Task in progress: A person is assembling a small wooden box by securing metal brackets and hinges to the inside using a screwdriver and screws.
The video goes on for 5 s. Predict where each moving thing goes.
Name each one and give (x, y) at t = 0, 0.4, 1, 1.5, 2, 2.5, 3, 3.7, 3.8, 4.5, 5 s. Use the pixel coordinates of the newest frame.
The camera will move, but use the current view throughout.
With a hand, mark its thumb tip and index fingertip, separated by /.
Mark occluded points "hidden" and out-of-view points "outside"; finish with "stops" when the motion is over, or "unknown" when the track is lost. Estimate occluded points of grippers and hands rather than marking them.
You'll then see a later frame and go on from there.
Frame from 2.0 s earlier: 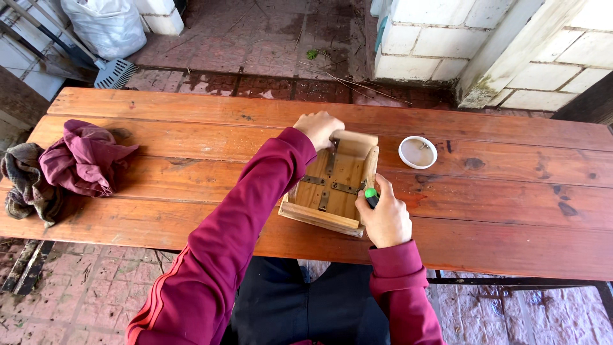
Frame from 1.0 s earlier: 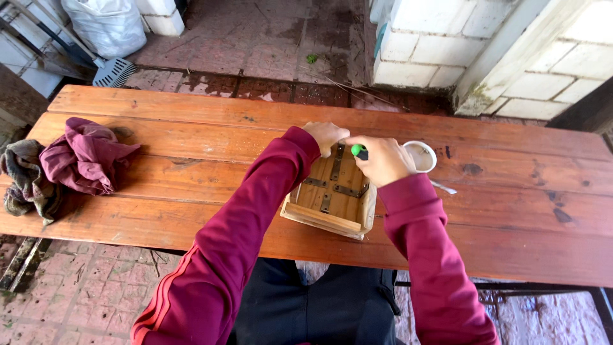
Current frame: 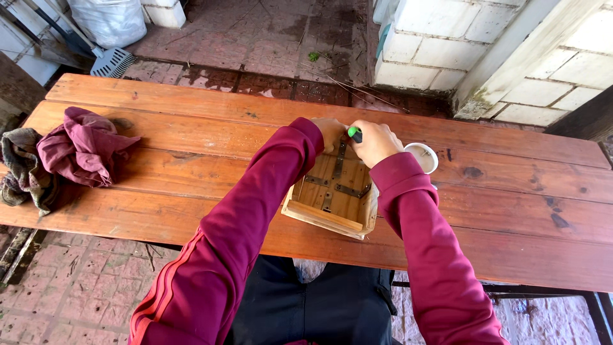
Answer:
green and black screwdriver: (359, 136) (358, 142) (394, 160) (394, 160) (423, 150) (368, 208) (395, 192) (383, 191) (382, 191) (378, 187) (381, 185)
wooden side panel with metal bracket: (345, 140) (345, 140) (352, 142) (352, 144) (349, 147) (352, 131) (353, 102) (341, 104) (342, 107) (340, 103) (334, 108)
left hand: (330, 147)/(345, 140) (330, 148)/(342, 143) (326, 151)/(342, 144) (326, 149)/(344, 145) (323, 148)/(337, 143) (330, 134)/(341, 128) (352, 129)/(355, 104) (346, 125)/(342, 116) (344, 125)/(335, 123) (344, 121)/(332, 120) (335, 126)/(326, 122)
right hand: (355, 143)/(348, 132) (359, 147)/(352, 141) (349, 166)/(344, 162) (342, 169)/(342, 165) (390, 150)/(404, 144) (372, 228)/(376, 214) (407, 207)/(401, 193) (392, 207)/(387, 189) (392, 206)/(387, 188) (384, 197)/(384, 198) (377, 193)/(387, 193)

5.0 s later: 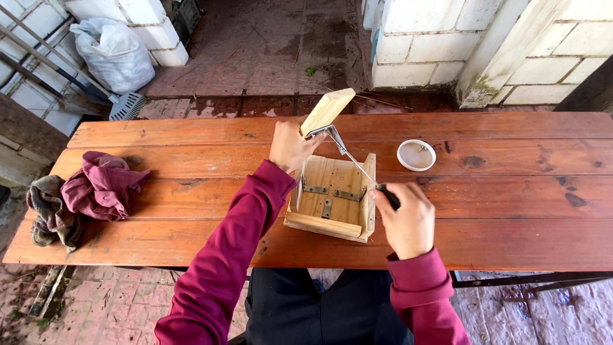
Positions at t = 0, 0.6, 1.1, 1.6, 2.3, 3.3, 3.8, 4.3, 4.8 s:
green and black screwdriver: (375, 184) (403, 177) (382, 159) (376, 163) (423, 190) (403, 204) (386, 211) (379, 207) (365, 195)
wooden side panel with metal bracket: (321, 116) (331, 123) (346, 131) (346, 131) (351, 137) (343, 152) (343, 152) (342, 118) (332, 110)
left hand: (324, 133)/(315, 130) (335, 143)/(326, 142) (352, 152)/(349, 138) (350, 155)/(342, 143) (335, 144)/(337, 138) (334, 156)/(340, 140) (340, 155)/(339, 141) (338, 126)/(334, 122) (326, 118)/(320, 122)
right hand: (372, 192)/(382, 191) (390, 177)/(394, 181) (364, 166)/(365, 158) (357, 174)/(358, 168) (411, 211)/(406, 208) (395, 221)/(389, 218) (384, 236)/(389, 210) (386, 227)/(381, 207) (375, 215)/(367, 195)

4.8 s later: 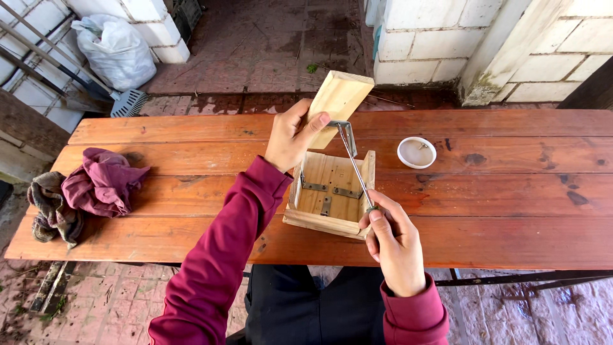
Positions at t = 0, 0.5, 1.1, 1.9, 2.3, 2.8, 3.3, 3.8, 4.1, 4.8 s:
green and black screwdriver: (366, 194) (364, 192) (370, 190) (353, 197) (353, 201) (356, 189) (361, 191) (362, 195) (364, 194) (389, 169)
wooden side panel with metal bracket: (332, 108) (331, 110) (335, 112) (329, 115) (331, 116) (330, 112) (329, 115) (330, 114) (332, 117) (344, 124)
left hand: (326, 116)/(321, 120) (325, 119)/(319, 123) (331, 125)/(321, 129) (322, 123)/(319, 134) (325, 129)/(326, 123) (325, 127)/(325, 117) (322, 126)/(321, 130) (323, 126)/(323, 127) (326, 131)/(324, 129) (336, 136)/(334, 137)
right hand: (376, 214)/(368, 194) (377, 213)/(367, 194) (371, 212)/(374, 194) (364, 213)/(354, 197) (367, 209)/(352, 196) (364, 207)/(363, 193) (368, 209)/(363, 191) (372, 208)/(362, 194) (369, 210)/(366, 195) (371, 178)/(380, 172)

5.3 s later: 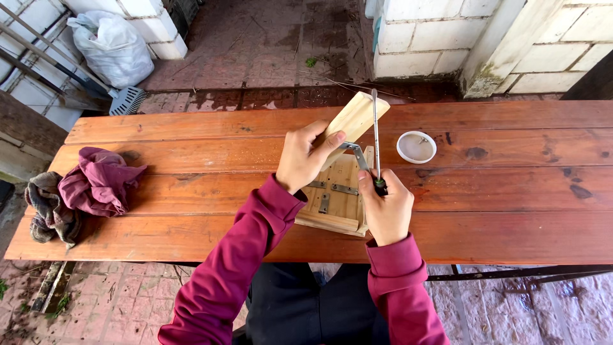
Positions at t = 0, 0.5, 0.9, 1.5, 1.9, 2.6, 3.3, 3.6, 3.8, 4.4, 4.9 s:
green and black screwdriver: (377, 163) (433, 193) (432, 200) (419, 198) (417, 197) (375, 157) (354, 132) (358, 130) (359, 135) (364, 133) (394, 143)
wooden side panel with metal bracket: (347, 126) (352, 121) (346, 144) (343, 146) (342, 148) stops
left hand: (343, 131)/(336, 141) (353, 125)/(348, 125) (345, 146)/(343, 143) (348, 145)/(343, 138) (332, 150)/(335, 133) (336, 141)/(343, 138) (341, 141)/(346, 135) (342, 142)/(346, 136) (343, 145)/(348, 138) stops
right hand: (365, 173)/(366, 179) (415, 206)/(408, 203) (416, 212)/(409, 211) (404, 213)/(396, 213) (406, 213)/(399, 207) (384, 138)/(401, 129) (350, 107)/(362, 96) (358, 103)/(368, 93) (359, 109)/(369, 98) (364, 111)/(375, 102) (416, 121)/(427, 115)

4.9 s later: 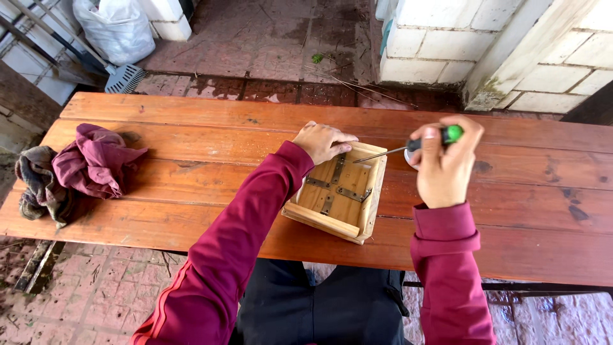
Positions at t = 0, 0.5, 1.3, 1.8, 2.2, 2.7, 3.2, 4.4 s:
green and black screwdriver: (406, 147) (427, 202) (396, 194) (396, 194) (396, 194) (396, 194) hidden hidden
small metal screw: hidden (431, 148) (430, 147) (430, 150) (429, 150) (428, 150) (338, 177) hidden
right hand: (436, 127)/(447, 122) (435, 213)/(451, 217) (436, 151)/(431, 146) (436, 151)/(434, 149) (442, 137)/(439, 135) (434, 153)/(430, 151) (345, 176)/(341, 175) (346, 174)/(347, 178)

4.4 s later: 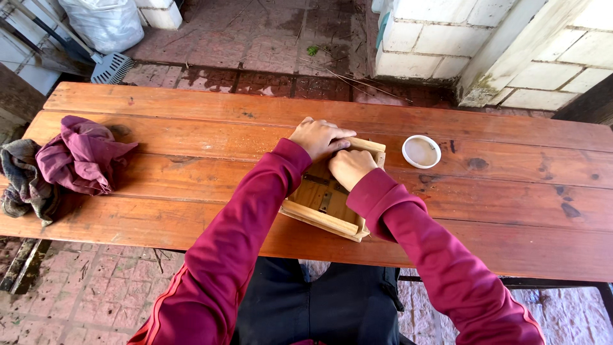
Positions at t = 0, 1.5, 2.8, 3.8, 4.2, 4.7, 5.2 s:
green and black screwdriver: hidden hidden (467, 153) (367, 151) (366, 150) (365, 151) (347, 144)
left hand: (348, 142)/(354, 134) (348, 141)/(354, 132) (340, 139)/(354, 132) (341, 139)/(355, 132) (341, 139)/(355, 132) (341, 139)/(355, 132) (341, 141)/(340, 141)
right hand: (344, 171)/(344, 176) (341, 169)/(343, 171) (470, 166)/(474, 147) (382, 150)/(376, 135) (381, 149)/(376, 137) (379, 150)/(375, 141) (362, 140)/(348, 140)

